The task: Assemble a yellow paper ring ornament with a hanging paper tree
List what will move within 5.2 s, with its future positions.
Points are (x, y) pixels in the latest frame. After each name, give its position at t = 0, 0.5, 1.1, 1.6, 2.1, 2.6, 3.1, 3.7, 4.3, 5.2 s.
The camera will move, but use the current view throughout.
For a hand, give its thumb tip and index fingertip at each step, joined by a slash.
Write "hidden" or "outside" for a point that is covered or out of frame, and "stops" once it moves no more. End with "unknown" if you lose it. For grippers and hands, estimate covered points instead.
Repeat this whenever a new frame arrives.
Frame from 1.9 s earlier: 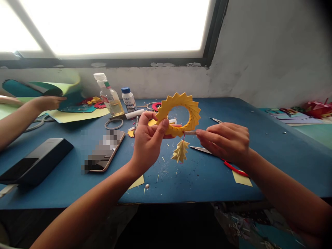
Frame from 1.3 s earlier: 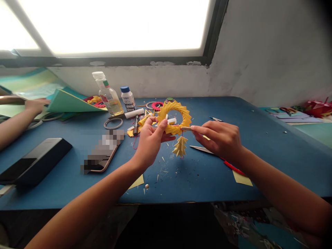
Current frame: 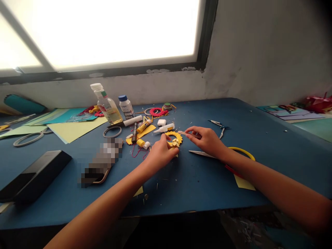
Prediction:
yellow paper tree: (174, 145) (169, 143) (170, 147) (168, 141) (170, 137) (170, 143) (170, 149) (170, 149) (170, 152) (178, 157)
flat wooden stick: (186, 133) (185, 141) (185, 140) (182, 141) stops
left hand: (176, 149)/(171, 142) (170, 147)/(166, 143) (167, 152)/(166, 149) (165, 142)/(166, 139) (166, 135)/(171, 135) (171, 140)/(173, 142) (168, 152)/(171, 149) (168, 153)/(172, 149) (172, 156)/(175, 151) (179, 163)/(181, 152)
right hand: (186, 136)/(185, 135) (185, 141)/(183, 140) (185, 140)/(183, 140) (185, 142)/(182, 142) (185, 142)/(182, 143) (184, 143)/(181, 144) (184, 144)/(181, 144) (184, 142)/(180, 143) (183, 144)/(179, 144) (182, 144)/(180, 146)

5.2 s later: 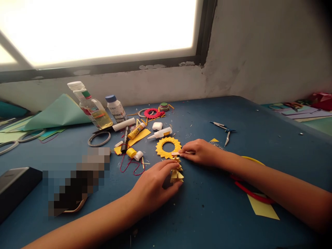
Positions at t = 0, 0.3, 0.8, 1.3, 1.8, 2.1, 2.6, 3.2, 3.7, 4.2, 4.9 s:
yellow paper tree: (176, 174) (177, 173) (176, 172) (177, 173) (176, 172) (170, 168) (166, 158) (167, 154) (167, 154) (168, 154) (180, 164)
flat wooden stick: (179, 154) (178, 152) (180, 151) (180, 151) (181, 149) (182, 149) (183, 144) (183, 149) (185, 149) (184, 150) (181, 150)
left hand: (178, 183)/(181, 167) (178, 183)/(180, 167) (177, 183)/(180, 168) (178, 183)/(181, 169) (178, 182)/(181, 169) (172, 176)/(175, 165) (167, 164)/(169, 156) (168, 161)/(170, 153) (170, 162)/(171, 153) (170, 162)/(172, 154) (182, 172)/(182, 160)
right hand: (181, 155)/(179, 156) (179, 151)/(179, 154) (182, 152)/(176, 151) (183, 153)/(175, 152) (182, 151)/(175, 150) (183, 151)/(175, 150) (185, 146)/(179, 144) (189, 151)/(182, 150) stops

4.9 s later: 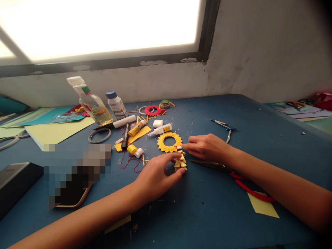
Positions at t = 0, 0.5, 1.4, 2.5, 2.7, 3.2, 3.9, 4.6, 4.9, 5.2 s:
left hand: (182, 169)/(183, 158) (172, 151)/(172, 148) (171, 152)/(171, 150) (171, 153)/(171, 150) (171, 153)/(171, 150) (171, 152)/(171, 150) (172, 151)/(172, 150) stops

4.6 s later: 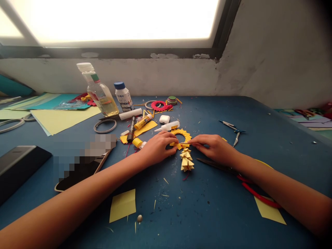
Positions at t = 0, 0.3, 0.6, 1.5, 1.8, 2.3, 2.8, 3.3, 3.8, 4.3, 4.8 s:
flat wooden stick: (188, 143) (188, 144) (186, 145) (187, 147) (186, 146) (187, 145) (187, 146) (187, 146) (188, 137) (195, 136) (194, 137)
right hand: (195, 145)/(187, 145) (196, 145)/(187, 144) (196, 147)/(186, 147) (196, 152)/(188, 151) (196, 150)/(187, 150) (194, 150)/(186, 149) (194, 149)/(187, 148) (198, 149)/(187, 147) (197, 144)/(187, 139) (200, 138)/(193, 132) (197, 140)/(192, 136)

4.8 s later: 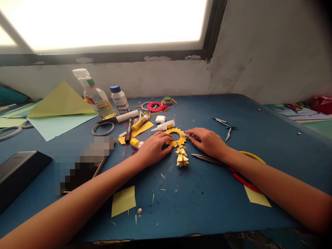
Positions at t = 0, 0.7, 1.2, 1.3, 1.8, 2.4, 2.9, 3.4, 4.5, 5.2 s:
flat wooden stick: (188, 135) (198, 128) (198, 128) (198, 128) (199, 129) (194, 130) (203, 134) stops
small white glue bottle with yellow label: (167, 125) (167, 125) (167, 125) (167, 125) (167, 125) (167, 125) (168, 122) (180, 110) (181, 117) (191, 119)
white glue nozzle cap: (156, 129) (156, 129) (156, 129) (156, 129) (156, 129) (156, 129) (163, 127) (173, 124) (166, 124) (166, 131)
left hand: (174, 146)/(175, 142) (173, 146)/(174, 142) (173, 147)/(173, 142) (173, 146)/(172, 141) (169, 140)/(170, 138) (139, 112)/(141, 115) (164, 127)/(162, 125) (181, 130)/(172, 129) (171, 130)/(163, 135) (175, 125)/(177, 147)
right hand: (191, 137)/(186, 134) (198, 129)/(197, 126) (199, 130)/(195, 128) (199, 130)/(195, 128) (199, 129)/(194, 125) (197, 130)/(192, 124) (193, 129)/(190, 123) (170, 108)/(186, 113) (176, 109)/(180, 117) (197, 124)/(194, 116)

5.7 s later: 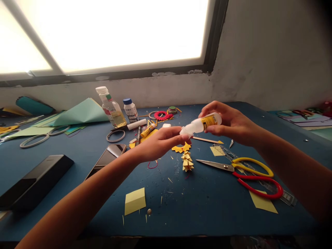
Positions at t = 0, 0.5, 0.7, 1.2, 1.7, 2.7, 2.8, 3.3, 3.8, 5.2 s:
flat wooden stick: (206, 140) (206, 140) (206, 140) hidden hidden (194, 143) (192, 145) (191, 147) (191, 148) (196, 149)
small white glue bottle with yellow label: (206, 122) (204, 123) (203, 124) (194, 140) (182, 150) (170, 146) (170, 147) (172, 149) (171, 149) (172, 146)
white glue nozzle cap: (185, 132) (185, 128) (184, 132) (162, 146) hidden hidden hidden hidden hidden hidden
left hand: (190, 137)/(193, 143) (189, 138)/(192, 127) (190, 139)/(190, 136) (166, 148)/(162, 146) (189, 161)/(190, 145) (176, 152)/(177, 140) (176, 152)/(177, 141) (178, 155)/(179, 144) (177, 155)/(177, 144) (173, 151)/(175, 142)
right hand: (205, 128)/(202, 120) (210, 126)/(206, 118) (209, 132)/(206, 120) (196, 146)/(185, 135) (189, 152)/(177, 140) (206, 148)/(194, 143) (205, 150)/(193, 144) (204, 152)/(192, 145) (203, 154)/(191, 147) (201, 151)/(187, 148)

